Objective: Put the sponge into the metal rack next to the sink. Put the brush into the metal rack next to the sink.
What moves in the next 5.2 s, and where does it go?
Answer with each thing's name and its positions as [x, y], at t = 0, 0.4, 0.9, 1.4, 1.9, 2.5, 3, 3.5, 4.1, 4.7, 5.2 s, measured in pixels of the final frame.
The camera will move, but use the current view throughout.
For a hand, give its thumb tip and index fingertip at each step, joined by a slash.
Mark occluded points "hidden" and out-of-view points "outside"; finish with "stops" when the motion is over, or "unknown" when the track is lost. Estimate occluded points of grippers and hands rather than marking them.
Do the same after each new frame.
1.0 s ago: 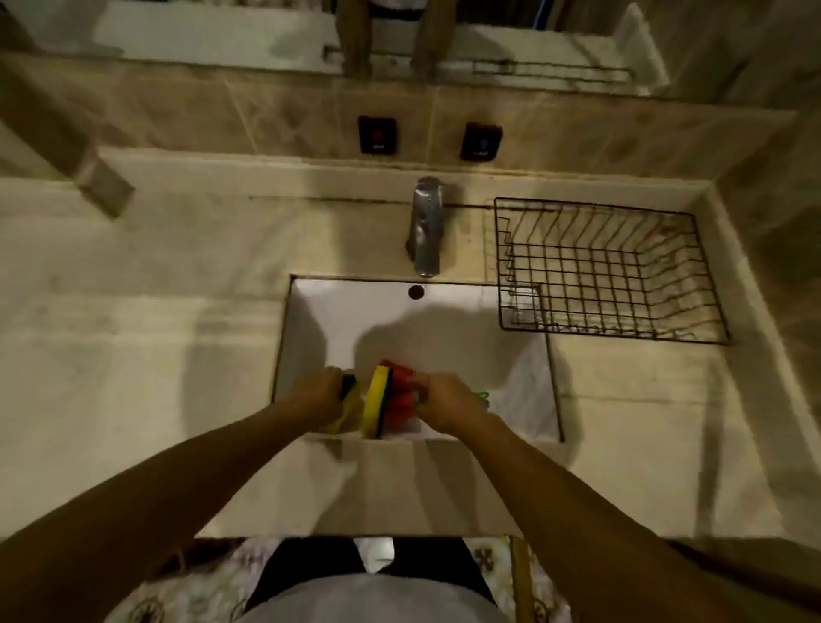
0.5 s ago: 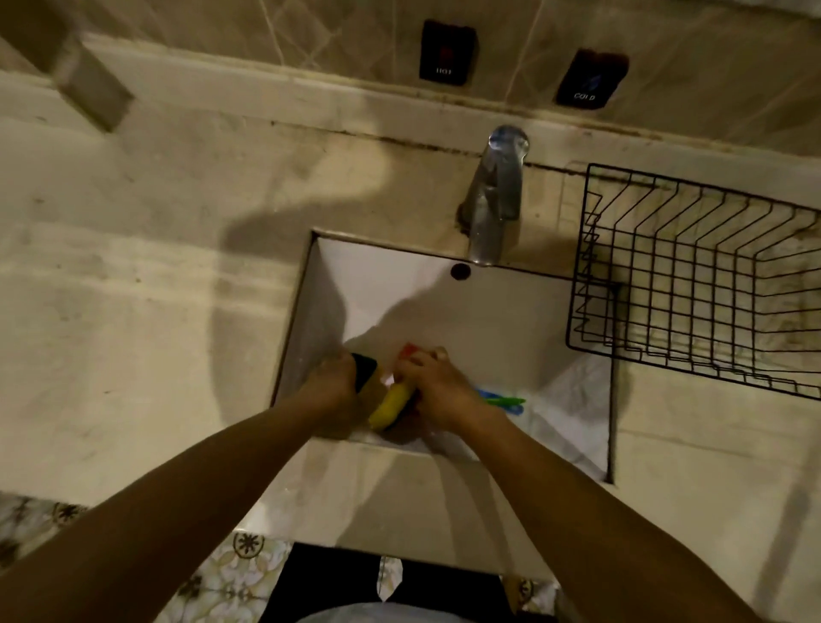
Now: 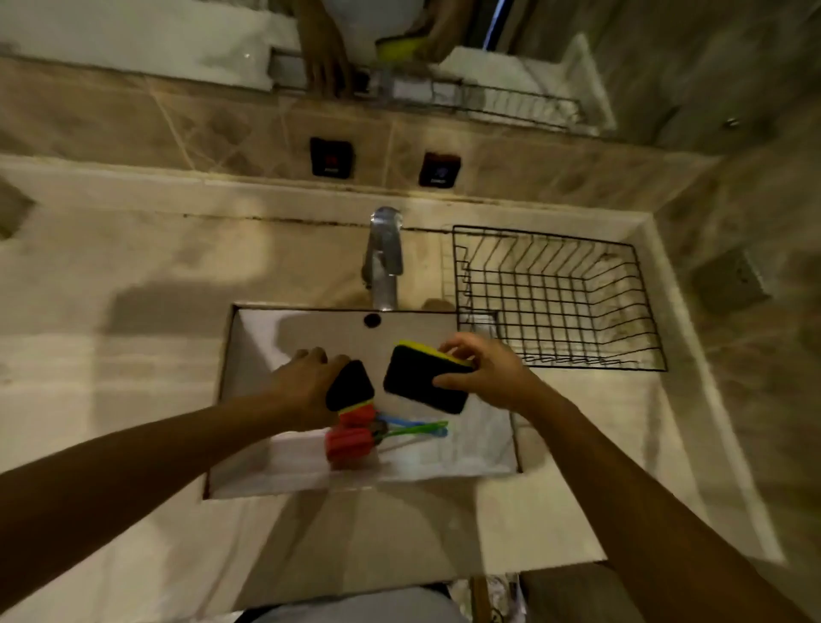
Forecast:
green and yellow sponge: [344, 387] [493, 311] [504, 282] [492, 274] [491, 287] stops
green and yellow sponge: [427, 376] [607, 337] [591, 331] [538, 289] [498, 273] [492, 271] stops
red sponge brush with blue handle: [378, 417] [378, 417] [378, 417] [378, 417] [378, 417] [378, 417] [378, 417] [378, 417] [374, 413] [414, 377] [572, 308]
red sponge brush with green handle: [376, 438] [376, 438] [376, 438] [376, 438] [376, 438] [376, 438] [376, 438] [376, 438] [373, 449] [383, 428] [477, 363]
left hand: [344, 418]/[349, 360] [483, 337]/[495, 280] [495, 304]/[500, 264] [474, 294]/[481, 281] [478, 333]/[467, 301] [474, 324]/[470, 297] [465, 340]/[460, 330] [386, 449]/[382, 441] [383, 456]/[376, 448] [386, 437]/[387, 428] [487, 374]/[492, 359]
right hand: [434, 381]/[437, 354] [618, 345]/[615, 321] [604, 345]/[606, 328] [556, 288]/[557, 278] [512, 263]/[517, 258] [512, 271]/[518, 268] [492, 337]/[483, 330] [411, 420]/[405, 408] [404, 417]/[401, 418] [444, 393]/[444, 388] [614, 333]/[604, 320]

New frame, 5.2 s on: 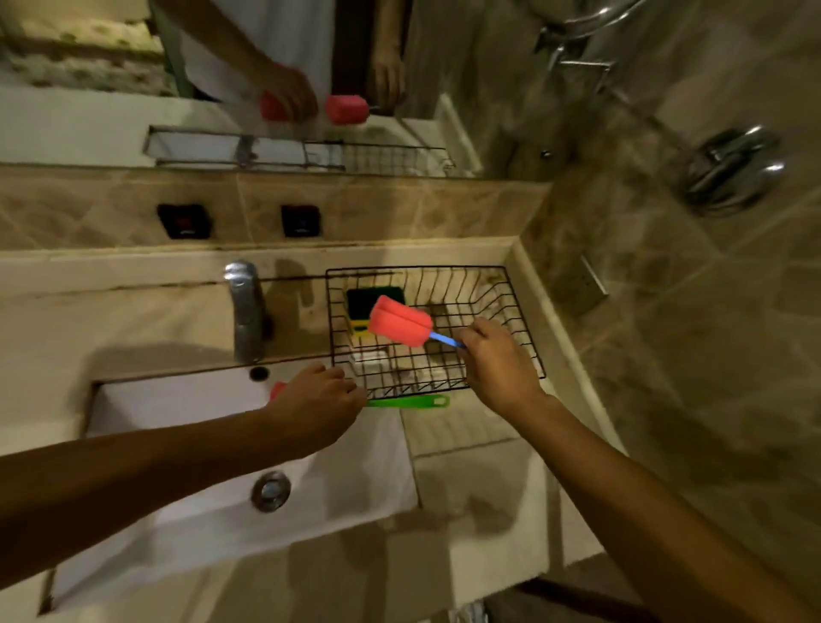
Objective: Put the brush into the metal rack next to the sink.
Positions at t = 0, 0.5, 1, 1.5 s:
red sponge brush with blue handle: [427, 334] [471, 328] [452, 332] [419, 364]
red sponge brush with green handle: [349, 402] [412, 350] [407, 340] [402, 334]
left hand: [357, 412]/[362, 396] [406, 354]/[414, 340] [395, 358]/[403, 334] [389, 345]/[396, 332]
right hand: [468, 352]/[461, 341] [498, 347]/[492, 338] [481, 344]/[475, 339] [446, 360]/[434, 355]

